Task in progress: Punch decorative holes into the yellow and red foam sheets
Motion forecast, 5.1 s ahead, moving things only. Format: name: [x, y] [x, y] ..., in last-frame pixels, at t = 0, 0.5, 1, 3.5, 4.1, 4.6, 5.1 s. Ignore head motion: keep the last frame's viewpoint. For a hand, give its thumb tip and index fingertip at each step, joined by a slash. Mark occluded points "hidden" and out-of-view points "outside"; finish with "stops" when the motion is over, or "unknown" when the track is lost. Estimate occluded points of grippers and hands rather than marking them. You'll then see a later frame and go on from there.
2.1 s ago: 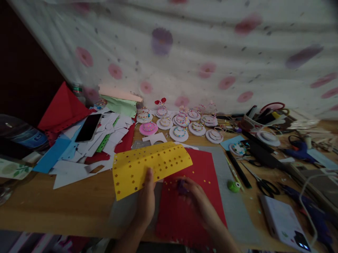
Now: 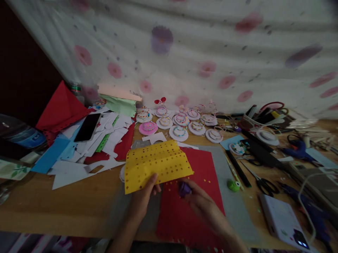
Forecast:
yellow sheet with punched holes: [156, 166] [164, 172] hidden hidden [138, 174] [138, 176] [143, 169]
purple craft punch: [184, 189] [178, 196] [177, 189] [181, 183] [189, 191] hidden hidden
left hand: [158, 174]/[157, 186] [165, 182]/[160, 178] unknown
right hand: [186, 190]/[180, 179] [173, 203]/[170, 190] [181, 190]/[180, 189] [187, 181]/[182, 178] [185, 178]/[177, 177] [181, 184]/[178, 179] [180, 177]/[178, 175]

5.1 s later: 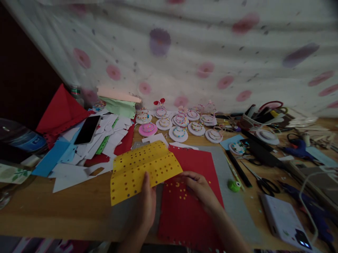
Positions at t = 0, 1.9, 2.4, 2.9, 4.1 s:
yellow sheet with punched holes: [144, 171] [139, 184] [160, 180] [155, 179] [155, 181]
purple craft punch: hidden [203, 197] [201, 201] [206, 196] [179, 202]
left hand: [148, 171]/[144, 163] [138, 184]/[142, 171] [167, 191]/[164, 213] [161, 187]/[161, 205] [167, 192]/[164, 212]
right hand: [181, 178]/[179, 177] [194, 185]/[189, 179] [199, 186]/[193, 184] [207, 199]/[209, 188] [180, 206]/[181, 195]

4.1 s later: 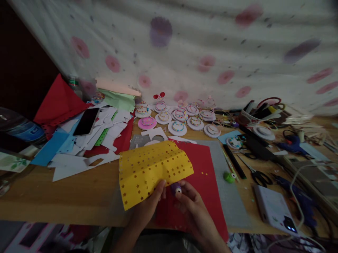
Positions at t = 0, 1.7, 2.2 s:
yellow sheet with punched holes: [153, 171] [143, 168] [132, 172]
purple craft punch: [176, 189] [163, 185] [183, 178]
left hand: [164, 181]/[161, 199] [155, 169]/[159, 167] [146, 166]/[152, 164]
right hand: [177, 193]/[178, 183] [166, 187]/[164, 185] [183, 169]/[177, 170]

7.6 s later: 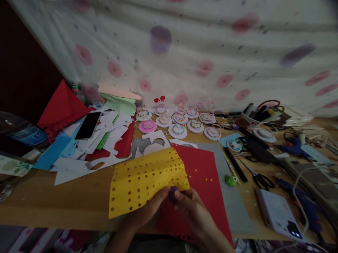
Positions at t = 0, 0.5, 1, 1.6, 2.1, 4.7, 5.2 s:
yellow sheet with punched holes: [148, 179] [146, 178] [143, 174] [136, 174] [137, 175] hidden [139, 188]
purple craft punch: [173, 194] [169, 193] [168, 192] [194, 182] [194, 180] [173, 192] [177, 191]
left hand: [164, 188]/[162, 182] [179, 189]/[176, 189] [161, 176]/[165, 175] [157, 175]/[159, 170] [156, 180]/[162, 179] unknown
right hand: [176, 193]/[174, 189] [171, 194]/[171, 190] [170, 192]/[166, 188] [189, 171]/[185, 171] [189, 168]/[184, 168] [168, 197]/[170, 195] [176, 192]/[175, 191]

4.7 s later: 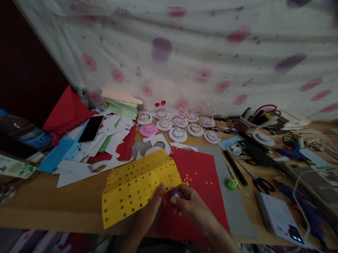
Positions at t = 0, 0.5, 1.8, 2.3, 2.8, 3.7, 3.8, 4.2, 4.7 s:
yellow sheet with punched holes: hidden [140, 190] [144, 182] [142, 182] [144, 176] [139, 172] stops
purple craft punch: [174, 194] [177, 193] [173, 194] [169, 193] [170, 193] [194, 183] [193, 184] [195, 185] [188, 174]
right hand: [169, 199]/[170, 197] [176, 194]/[176, 194] [174, 195]/[168, 188] [170, 191]/[164, 186] [170, 194]/[167, 189] [190, 172]/[183, 176] [189, 174]/[181, 174] [191, 174]/[184, 175] [188, 171]/[184, 171]

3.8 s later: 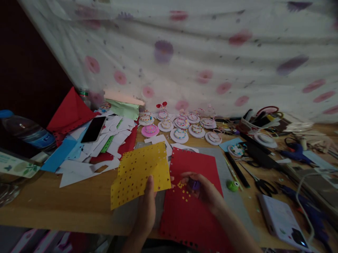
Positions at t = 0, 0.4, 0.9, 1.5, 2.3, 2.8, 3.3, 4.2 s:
yellow sheet with punched holes: [142, 174] [143, 174] [142, 174] [142, 173] [145, 175] [150, 177] [150, 175] [149, 173]
purple craft punch: [194, 185] [197, 186] [190, 175] [192, 175] [197, 176] [190, 182] [189, 180] [193, 178]
left hand: [151, 176]/[155, 168] [153, 177]/[151, 168] [152, 177]/[148, 167] [153, 177]/[150, 168] [157, 181]/[155, 171] [164, 179]/[168, 173] unknown
right hand: [191, 175]/[183, 175] [192, 175]/[186, 176] [190, 172]/[186, 172] [194, 167]/[189, 172] [196, 169]/[191, 174] [189, 174]/[186, 181] [187, 173]/[186, 180] [191, 172]/[188, 176]

